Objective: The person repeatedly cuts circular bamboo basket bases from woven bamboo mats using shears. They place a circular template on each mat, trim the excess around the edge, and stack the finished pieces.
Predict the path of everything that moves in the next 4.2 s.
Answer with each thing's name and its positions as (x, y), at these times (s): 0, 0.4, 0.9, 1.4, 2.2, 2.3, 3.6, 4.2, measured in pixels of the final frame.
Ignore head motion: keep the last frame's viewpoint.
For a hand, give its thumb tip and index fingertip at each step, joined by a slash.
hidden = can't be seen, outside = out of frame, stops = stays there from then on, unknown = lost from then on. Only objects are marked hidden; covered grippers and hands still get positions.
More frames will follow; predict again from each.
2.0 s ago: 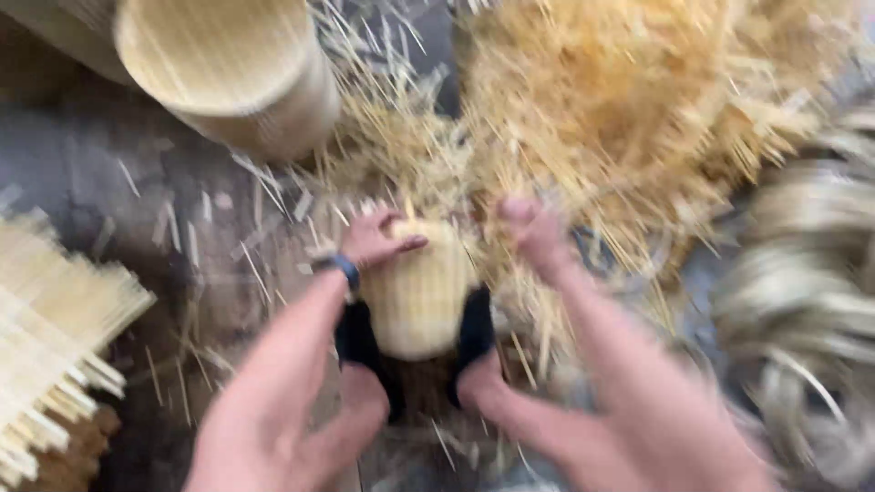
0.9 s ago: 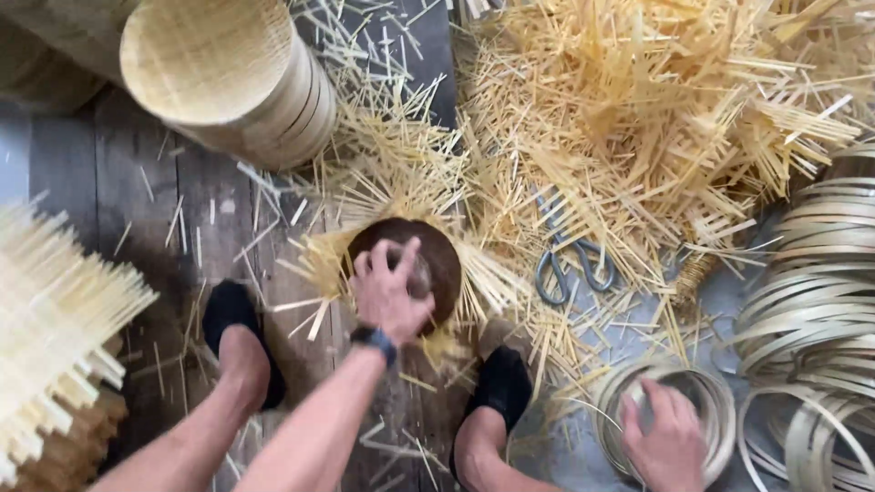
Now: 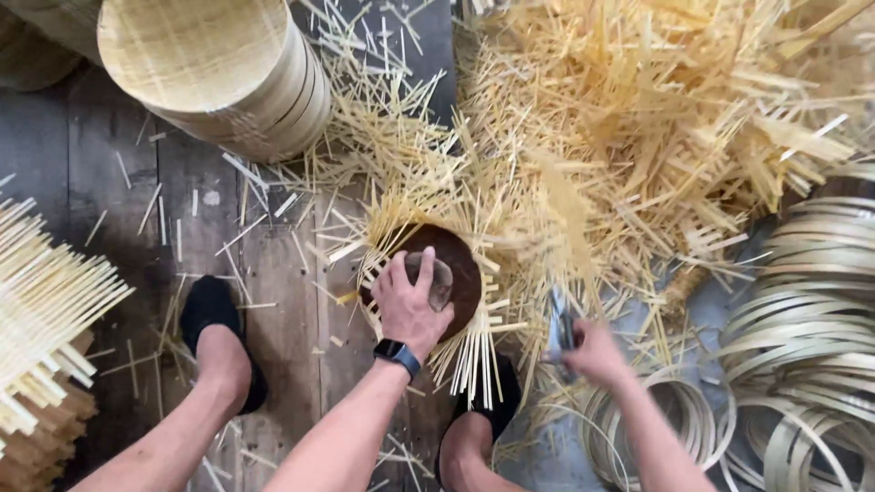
grey metal shears: (561, 328) (505, 281) (519, 274) (516, 270) (517, 273) (505, 274) (492, 267) (486, 273)
round dark wooden template with knob: (424, 280) (429, 282) (431, 290) (425, 288) (424, 291) (423, 291) (416, 297) (404, 301)
woven bamboo basket base: (424, 284) (429, 287) (429, 295) (422, 293) (424, 294) (421, 294) (416, 300) (404, 303)
left hand: (451, 309)/(433, 249) (451, 311)/(438, 250) (434, 326)/(454, 268) (460, 325)/(396, 266) (440, 327)/(419, 255) (434, 332)/(424, 260) (418, 337)/(443, 279) (414, 335)/(431, 277)
right hand: (556, 350)/(568, 339) (513, 306)/(540, 296) (544, 284)/(551, 272) (535, 284)/(548, 274) (532, 292)/(537, 278) (523, 293)/(536, 278) (520, 283)/(527, 269) (513, 293)/(518, 271)

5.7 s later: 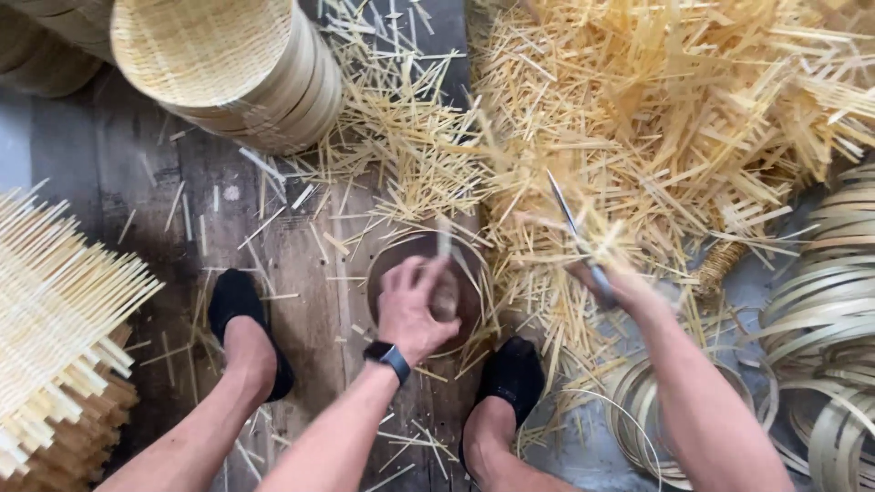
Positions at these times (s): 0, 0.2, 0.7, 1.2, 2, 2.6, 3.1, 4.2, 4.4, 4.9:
grey metal shears: (582, 249) (596, 320) (663, 181) (577, 260) (583, 287) stops
round dark wooden template with knob: (428, 291) (425, 287) (417, 292) (410, 295) (424, 302) (429, 292) (419, 297) (546, 305) (544, 308) (549, 313)
woven bamboo basket base: (428, 294) (425, 289) (417, 295) (409, 296) (424, 302) (429, 294) (414, 298) (390, 291) (398, 262) (167, 5)
left hand: (452, 325)/(441, 263) (464, 303)/(411, 250) (444, 321)/(401, 253) (405, 233)/(392, 225) (365, 274)/(361, 280) (380, 321)/(385, 316) (374, 324)/(376, 305) (446, 344)/(443, 310) (402, 336)/(418, 306) (190, 81)/(216, 82)
right hand: (576, 276)/(574, 271) (589, 334)/(607, 346) (648, 188)/(687, 204) (550, 299)/(570, 283) (533, 280)/(519, 281) (477, 329)/(473, 323) (474, 309)/(505, 278) (581, 313)/(549, 302) stops

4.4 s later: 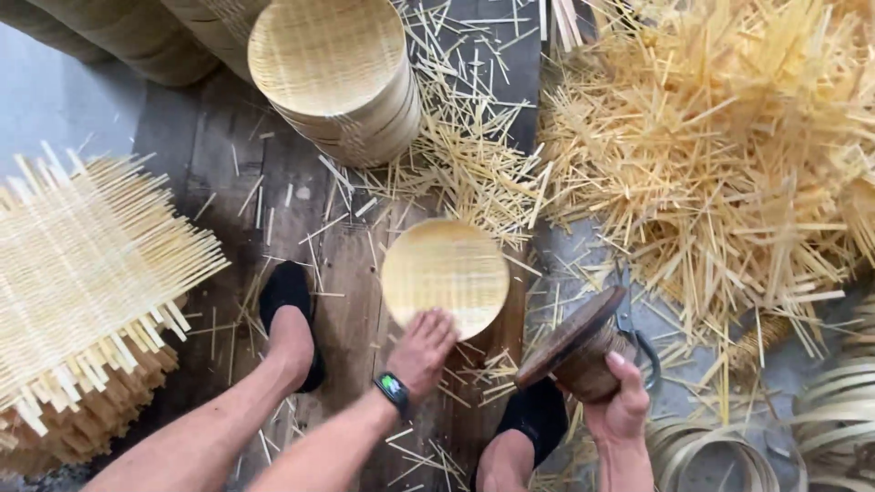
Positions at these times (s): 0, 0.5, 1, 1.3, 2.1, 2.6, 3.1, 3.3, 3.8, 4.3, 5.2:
round dark wooden template with knob: (580, 347) (585, 353) (564, 348) (518, 336) (462, 302) (460, 298) (458, 295) (454, 291) hidden hidden hidden
woven bamboo basket base: (444, 279) (304, 26) (314, 39) (302, 35) (302, 35) (302, 35) (302, 35) (302, 35) (302, 35) (302, 35) (308, 31)
woven bamboo mat: (85, 273) (85, 273) (85, 273) (85, 273) outside outside outside outside (440, 311) (452, 296) (444, 295)
stack of round woven bamboo bases: (338, 82) (338, 82) (338, 82) (338, 82) (338, 82) (338, 82) (338, 82) (338, 82) (338, 82) (338, 82) (325, 66)
left hand: (434, 351)/(455, 324) (304, 90)/(324, 94) (325, 117)/(336, 115) (378, 193)/(362, 136) (159, 307)/(133, 269) (192, 311)/(116, 265) (118, 328)/(87, 269) (129, 401)/(114, 341) (491, 413)/(488, 387) (413, 320)/(381, 287) (274, 123)/(302, 136)
right hand: (618, 358)/(590, 340) (616, 360)/(592, 343) (589, 358)/(582, 333) (555, 349)/(535, 329) (524, 350)/(514, 351) (523, 347)/(512, 344) (521, 345)/(510, 344) (519, 344)/(508, 343) (601, 316)/(532, 319) (548, 333)/(540, 321) (492, 339)/(521, 310)

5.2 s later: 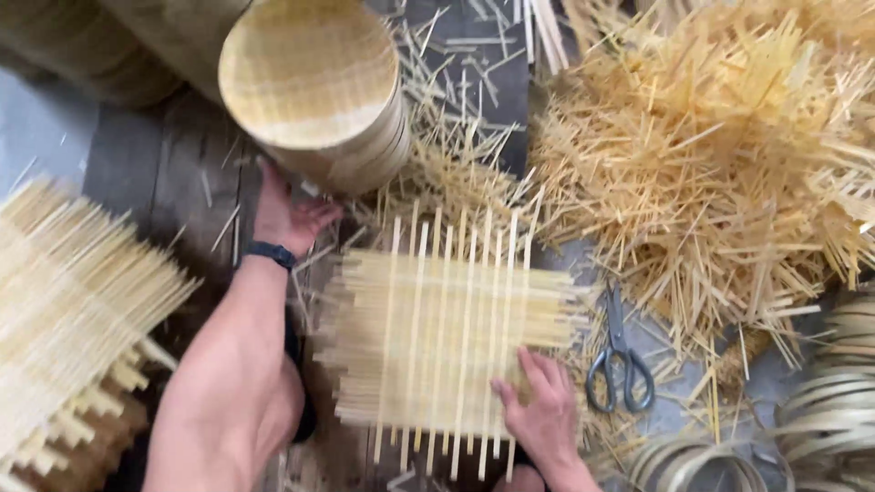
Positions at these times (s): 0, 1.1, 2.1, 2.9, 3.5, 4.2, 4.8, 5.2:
woven bamboo basket base: (309, 71) hidden hidden (360, 94) stops
woven bamboo mat: (451, 342) (456, 334) (465, 324) stops
bamboo rim hoop: hidden hidden outside (757, 475) (551, 359) (464, 338) stops
thin white ring: hidden hidden hidden (671, 359) (642, 376) stops
stack of round woven bamboo bases: (321, 102) (382, 136) stops
left hand: (264, 160)/(290, 170) (424, 353)/(393, 323) (459, 414)/(485, 352) (543, 374)/(533, 320) (425, 321)/(441, 342) (380, 309)/(389, 316) (400, 330)/(393, 325) (400, 331)/(391, 324)
right hand: (499, 384)/(527, 352) (493, 378)/(521, 344) outside outside (705, 336)/(649, 341) (535, 338)/(539, 327) (524, 335)/(532, 327) (527, 333)/(538, 324)

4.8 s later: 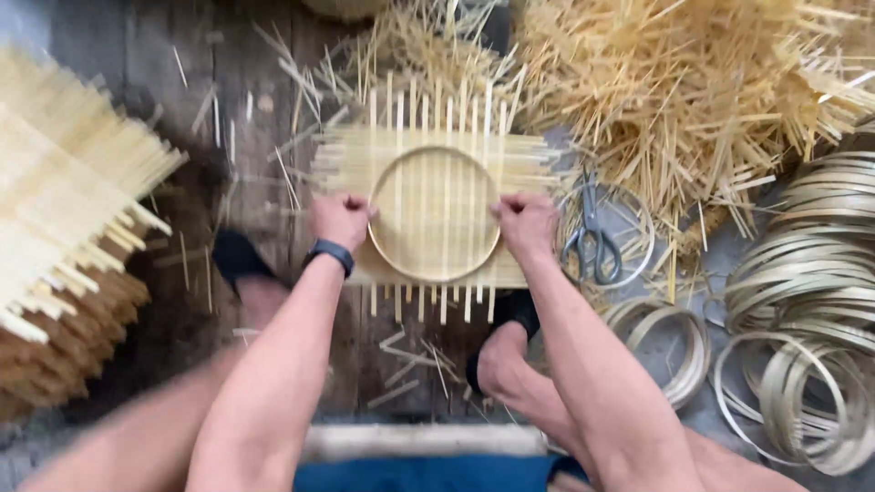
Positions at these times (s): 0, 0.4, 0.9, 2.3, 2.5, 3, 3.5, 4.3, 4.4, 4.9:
woven bamboo mat: (435, 205) (435, 205) (435, 205) (435, 239) (437, 243) (436, 243) (446, 185) (430, 201) (437, 193) (430, 203)
bamboo rim hoop: (435, 215) (432, 212) (431, 215) (435, 235) (437, 240) (437, 239) (451, 175) hidden hidden hidden
left hand: (372, 211)/(364, 207) (372, 213)/(362, 207) (372, 215)/(363, 211) (438, 169)/(420, 188) (440, 167)/(426, 184) (411, 166)/(403, 191) (445, 168)/(413, 158) (460, 219)/(434, 165) (466, 222)/(457, 160) (456, 229)/(432, 165)
right hand: (493, 204)/(500, 198) (495, 202)/(506, 195) (494, 208)/(500, 200) (456, 172)/(456, 172) (464, 186)/(461, 189) (465, 174)/(472, 200) (628, 258)/(626, 254) (587, 261)/(619, 243) (569, 262)/(596, 246) (553, 263)/(563, 249)

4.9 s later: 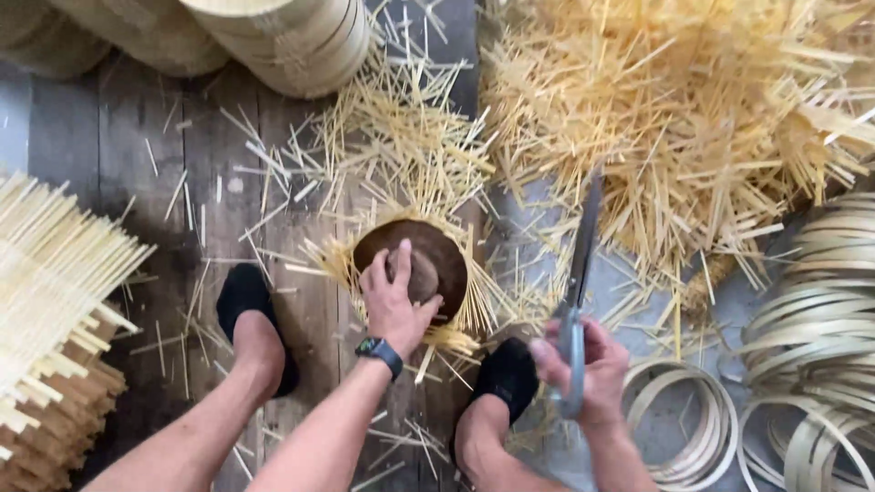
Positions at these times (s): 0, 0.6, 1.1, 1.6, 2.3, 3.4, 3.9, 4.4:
grey metal shears: (574, 312) (534, 319) (504, 273) (497, 269) (511, 283) (519, 284) (511, 276) (503, 265)
round dark wooden template with knob: (410, 271) (404, 276) (417, 281) (429, 289) (415, 286) (420, 280) (421, 285) (420, 287)
woven bamboo mat: (407, 277) (404, 282) (417, 287) (426, 295) (412, 289) stops
left hand: (438, 302)/(406, 241) (434, 308)/(402, 248) (435, 317)/(426, 254) (425, 332)/(443, 271) (448, 312)/(374, 267) (447, 301)/(382, 254) (439, 311)/(396, 250) (447, 304)/(399, 259)
right hand: (537, 346)/(549, 328) (522, 330)/(551, 325) (512, 289)/(533, 283) (505, 293)/(531, 274) (524, 298)/(538, 281) (524, 311)/(539, 294) (533, 295)/(542, 286) (516, 293)/(542, 262)

